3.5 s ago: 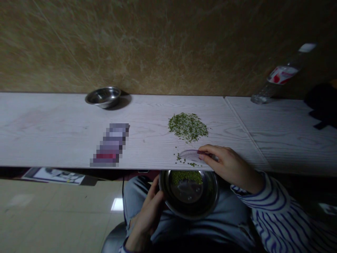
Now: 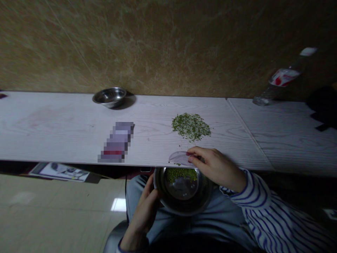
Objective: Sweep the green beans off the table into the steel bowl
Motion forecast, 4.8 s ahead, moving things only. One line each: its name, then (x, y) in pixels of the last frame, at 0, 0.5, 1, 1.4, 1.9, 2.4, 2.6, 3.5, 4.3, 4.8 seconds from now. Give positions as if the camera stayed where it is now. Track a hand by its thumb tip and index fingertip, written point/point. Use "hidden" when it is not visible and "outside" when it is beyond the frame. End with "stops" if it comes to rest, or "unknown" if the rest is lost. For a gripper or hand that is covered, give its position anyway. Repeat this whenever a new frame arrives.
large steel bowl: (183, 188) (183, 188) (184, 189) (183, 188) (179, 186) (182, 187) (193, 193) (196, 188) stops
clear plastic protractor: (182, 158) (190, 156) (196, 152) (197, 148) (185, 148) (182, 165) (204, 155) (193, 122) (194, 125) (180, 109)
left hand: (163, 186)/(159, 170) (162, 188)/(159, 170) (162, 189)/(159, 171) (162, 188)/(160, 169) (158, 186)/(156, 169) (160, 186)/(157, 170) (171, 188)/(168, 172) (176, 182)/(170, 171) (176, 181)/(175, 170) (175, 179)/(166, 171)
right hand: (190, 157)/(184, 156) (198, 158)/(194, 156) (203, 153)/(199, 151) (201, 147)/(199, 144) (193, 148)/(188, 146) (190, 163)/(184, 162) (211, 153)/(205, 151) (199, 120)/(193, 120) (202, 122)/(197, 122) (184, 108)/(181, 108)

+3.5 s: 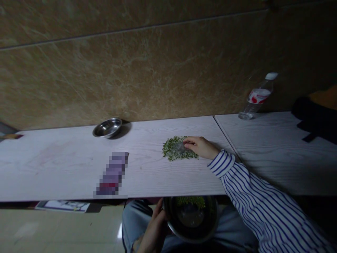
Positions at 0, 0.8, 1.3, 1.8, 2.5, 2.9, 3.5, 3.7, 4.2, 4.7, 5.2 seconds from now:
large steel bowl: (191, 214) (190, 214) (190, 215) (187, 212) (186, 210) (192, 211) (192, 211) (191, 211) (185, 213) (180, 211) (181, 211)
clear plastic protractor: (180, 146) (181, 150) (170, 132) (163, 136) (169, 148) (175, 150) (180, 151) (181, 152) (151, 147) (148, 156) (155, 169)
pile of green beans mixed with rice: (179, 149) (181, 152) (182, 152) (182, 152) (183, 155) (180, 155) (180, 155) (179, 155) (175, 155) stops
left hand: (169, 210)/(165, 196) (168, 209)/(169, 196) (166, 208)/(162, 197) (164, 212)/(160, 198) (165, 209)/(162, 193) (170, 212)/(168, 194) (170, 211)/(168, 193) (170, 209)/(168, 192) (162, 214)/(162, 195) (158, 214)/(159, 194) (158, 216)/(159, 195)
right hand: (185, 145)/(180, 144) (188, 146)/(184, 146) (173, 131)/(171, 131) (163, 135)/(162, 135) (169, 146)/(168, 147) (179, 148)/(175, 148) (186, 149)/(181, 147) (188, 150)/(183, 148) (156, 145)/(154, 145) (153, 153)/(150, 154) (158, 164)/(155, 166)

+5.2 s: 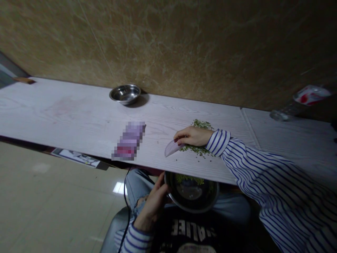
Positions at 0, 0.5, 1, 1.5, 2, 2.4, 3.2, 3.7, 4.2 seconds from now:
large steel bowl: (192, 189) (192, 190) (189, 190) (188, 191) (188, 191) (178, 190) (185, 198) (196, 202) (197, 202)
clear plastic protractor: (173, 147) (181, 153) (199, 154) (194, 158) (191, 159) (185, 157) (198, 167) (215, 156) (215, 158)
left hand: (170, 188)/(170, 171) (172, 188)/(171, 172) (170, 186)/(167, 171) (170, 186)/(165, 172) (169, 187)/(165, 172) (158, 188)/(158, 171) (163, 193)/(165, 176) (174, 197)/(175, 178) (175, 196)/(175, 177)
right hand: (177, 143)/(173, 144) (186, 148)/(181, 149) (207, 158)/(203, 154) (201, 163)/(197, 159) (199, 164)/(194, 161) (193, 160)/(190, 159) (210, 171)/(205, 169) (225, 160)/(220, 155) (226, 162)/(221, 158)

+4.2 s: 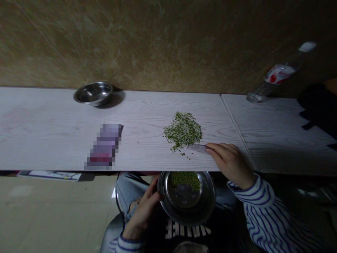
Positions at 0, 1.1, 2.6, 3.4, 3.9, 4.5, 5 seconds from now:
large steel bowl: (186, 195) (187, 193) (184, 194) (184, 193) (179, 191) stops
clear plastic protractor: (199, 148) (191, 158) (193, 149) (190, 151) (188, 151) (183, 151) (183, 149)
left hand: (163, 195)/(163, 174) (165, 193)/(165, 172) (161, 192)/(161, 173) (161, 193)/(161, 173) (156, 193)/(157, 173) stops
right hand: (209, 151)/(204, 147) (202, 160)/(197, 157) (203, 150)/(198, 146) (199, 152)/(195, 149) (197, 153)/(193, 149) (193, 152)/(188, 149) (192, 149)/(188, 147)

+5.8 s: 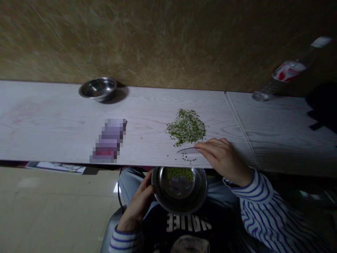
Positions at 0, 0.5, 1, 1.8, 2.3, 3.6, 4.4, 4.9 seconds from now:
large steel bowl: (180, 187) (180, 187) (181, 187) (177, 186) (174, 186) (178, 187) (182, 198) (194, 196)
clear plastic protractor: (189, 150) (197, 153) (198, 151) (185, 149) (177, 152) (185, 156) (201, 157) (238, 163)
left hand: (158, 188)/(158, 169) (158, 187)/(159, 169) (160, 187)/(160, 168) (155, 187)/(156, 168) (152, 187)/(153, 168) (156, 189)/(156, 168) (156, 201)/(157, 178) (173, 198)/(170, 178)
right hand: (199, 151)/(193, 149) (208, 155)/(202, 152) (208, 153)/(203, 150) (194, 150)/(190, 148) (185, 153)/(180, 151) (194, 160)/(189, 155) (211, 161)/(206, 155) (249, 170)/(243, 162)

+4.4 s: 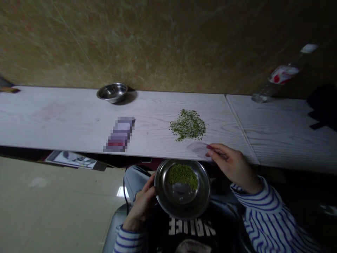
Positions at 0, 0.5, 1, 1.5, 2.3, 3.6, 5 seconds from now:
large steel bowl: (183, 188) (194, 187) (198, 184) (194, 180) (196, 179) stops
clear plastic protractor: (200, 149) (234, 155) (221, 137) (192, 132) (187, 127) (193, 128) (217, 137)
left hand: (159, 189)/(160, 171) (175, 187)/(172, 171) (179, 181)/(176, 169) (175, 177)/(173, 165) (177, 176)/(173, 164) (179, 178)/(176, 165) (180, 176)/(177, 163)
right hand: (209, 152)/(205, 147) (244, 160)/(240, 155) (229, 138)/(225, 134) (199, 130)/(193, 130) (194, 126)/(189, 124) (201, 127)/(196, 126) (226, 139)/(221, 137)

